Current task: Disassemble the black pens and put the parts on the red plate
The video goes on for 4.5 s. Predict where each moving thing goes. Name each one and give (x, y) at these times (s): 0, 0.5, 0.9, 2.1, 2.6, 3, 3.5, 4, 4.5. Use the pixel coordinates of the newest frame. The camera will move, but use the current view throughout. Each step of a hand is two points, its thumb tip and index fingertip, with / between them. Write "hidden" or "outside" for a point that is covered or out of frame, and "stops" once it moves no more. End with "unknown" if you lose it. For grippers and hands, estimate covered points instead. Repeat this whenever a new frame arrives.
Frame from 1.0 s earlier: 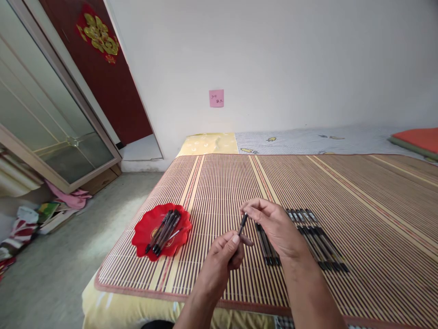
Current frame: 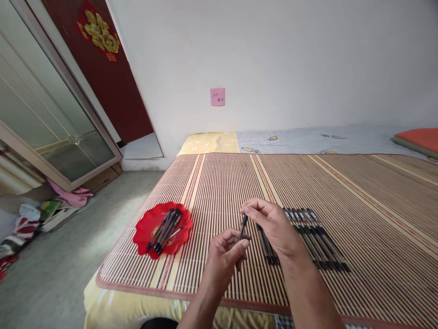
black pen: (242, 233) (248, 242) (248, 238) (236, 230) (236, 228) (239, 230) (166, 218) (201, 215) (211, 217)
clear and black pen cap: hidden hidden hidden hidden hidden hidden hidden (252, 213) (244, 217)
left hand: (251, 240)/(250, 241) (254, 248)/(259, 260) (250, 241)/(255, 254) (243, 236)/(234, 246) (244, 235)/(233, 243) (248, 238)/(239, 245) (166, 223)/(165, 227) (201, 221)/(198, 225) (213, 225)/(209, 229)
right hand: (243, 206)/(244, 213) (244, 207)/(245, 215) (247, 204)/(246, 212) (232, 211)/(231, 220) (244, 201)/(233, 205) (241, 205)/(237, 210) (246, 202)/(243, 204) (261, 212)/(252, 210) (244, 219)/(243, 215)

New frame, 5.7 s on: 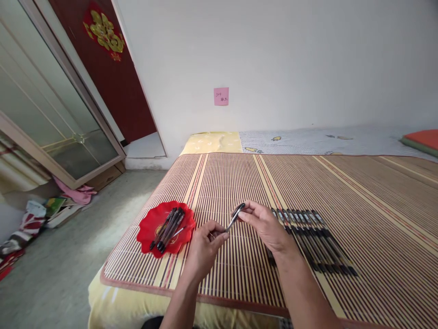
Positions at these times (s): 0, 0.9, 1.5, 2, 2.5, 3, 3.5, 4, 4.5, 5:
black pen: (229, 226) (162, 228) hidden hidden hidden hidden hidden hidden hidden hidden
clear and black pen cap: (238, 210) (171, 215) hidden hidden hidden hidden hidden hidden hidden hidden
black pen barrel: hidden (266, 243) (266, 243) (263, 234) (262, 233) (237, 222) (231, 231) (231, 231) (231, 231) (240, 226)
left hand: (228, 234)/(224, 238) (162, 228)/(163, 228) (221, 227)/(220, 225) (259, 236)/(256, 221) (259, 235)/(256, 220) (236, 229)/(237, 219) (258, 231)/(257, 221) (256, 231)/(255, 223) (259, 233)/(257, 224) (238, 229)/(241, 226)
right hand: (237, 211)/(236, 210) (251, 205)/(248, 204) (310, 187)/(306, 189) (334, 186)/(324, 188) (339, 185)/(330, 189) (337, 187)/(329, 190) (335, 187)/(328, 190) (333, 186)/(326, 190) (331, 186)/(324, 190) (327, 185)/(320, 190)

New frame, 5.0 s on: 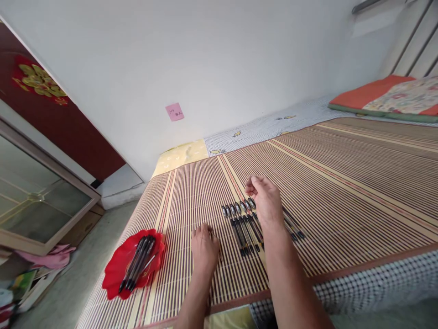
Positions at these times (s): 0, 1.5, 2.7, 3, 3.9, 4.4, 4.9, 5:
black pen barrel: (209, 234) (180, 237) (190, 242) stops
pen refill with silver tip: hidden (193, 225) (199, 204) (199, 206) (189, 224) hidden hidden hidden
left hand: (209, 237)/(211, 233) (195, 242)/(197, 242) (191, 239)/(206, 245) (191, 238)/(207, 245) (188, 239)/(202, 240) (191, 240)/(204, 242) (192, 241)/(200, 237) (193, 241)/(200, 238)
right hand: (250, 176)/(250, 180) (192, 226)/(196, 228) (196, 206)/(199, 208) (195, 207)/(198, 209) (193, 215)/(189, 217) (191, 222)/(185, 226) (186, 225)/(193, 228) (185, 225)/(194, 227)

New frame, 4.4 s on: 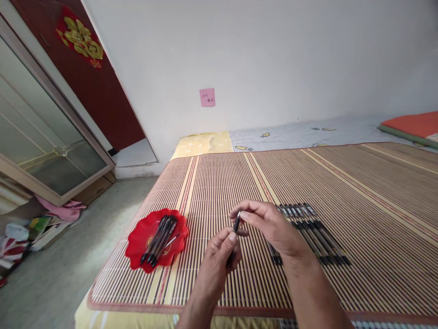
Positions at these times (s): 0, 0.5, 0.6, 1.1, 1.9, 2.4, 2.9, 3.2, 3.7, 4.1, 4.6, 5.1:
black pen barrel: (234, 233) (236, 233) (237, 233) (236, 233) (237, 233) (237, 233) (234, 232) (212, 235) (215, 235) (219, 235) (227, 235) (229, 234)
clear and black pen cap: hidden hidden hidden hidden hidden hidden hidden (252, 212) (252, 212) (237, 223) (245, 196) (235, 211)
left hand: (237, 231)/(246, 237) (238, 233)/(240, 231) (239, 234)/(240, 231) (238, 233)/(240, 233) (241, 234)/(240, 232) (241, 233)/(242, 231) (240, 232)/(237, 229) (215, 221)/(215, 223) (217, 221)/(218, 224) (221, 223)/(221, 228) (231, 227)/(230, 234) (233, 230)/(230, 229)
right hand: (239, 212)/(231, 215) (235, 215)/(239, 219) (234, 214)/(240, 219) (237, 213)/(236, 218) (236, 212)/(236, 218) (236, 212)/(236, 218) (234, 210)/(235, 217) (267, 201)/(256, 196) (250, 214)/(245, 215) (238, 227)/(235, 228) (244, 196)/(243, 189) (234, 211)/(231, 203)

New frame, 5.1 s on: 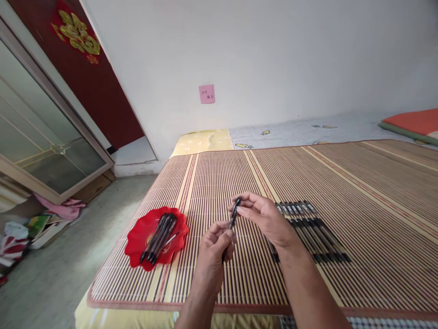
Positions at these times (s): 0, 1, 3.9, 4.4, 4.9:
black pen barrel: hidden hidden (240, 239) (236, 240) (222, 238)
black pen barrel: hidden hidden hidden (260, 244) (227, 246)

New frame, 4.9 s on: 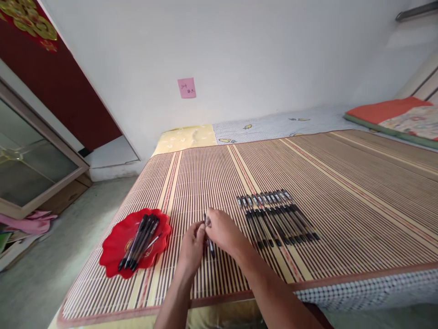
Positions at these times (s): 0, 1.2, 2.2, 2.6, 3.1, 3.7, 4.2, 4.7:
black pen barrel: (205, 235) (195, 231) (199, 231) (202, 229) (201, 231) (204, 227) (209, 227) (209, 230)
black pen barrel: (211, 242) (258, 233) hidden hidden hidden hidden hidden hidden
pen refill with silver tip: hidden hidden (247, 232) (217, 221) (213, 222) (224, 203) (229, 196) (225, 204)
left hand: (208, 223)/(208, 225) (199, 218)/(203, 222) (203, 219)/(207, 223) (211, 222)/(209, 223) (214, 227)/(211, 225) (209, 219)/(219, 219) (214, 222)/(224, 222) (216, 227)/(224, 223)
right hand: (211, 225)/(208, 222) (255, 217)/(254, 224) (243, 221)/(244, 224) (213, 209)/(218, 213) (213, 201)/(212, 203) (233, 184)/(232, 186) (243, 179)/(241, 181) (235, 187)/(230, 187)

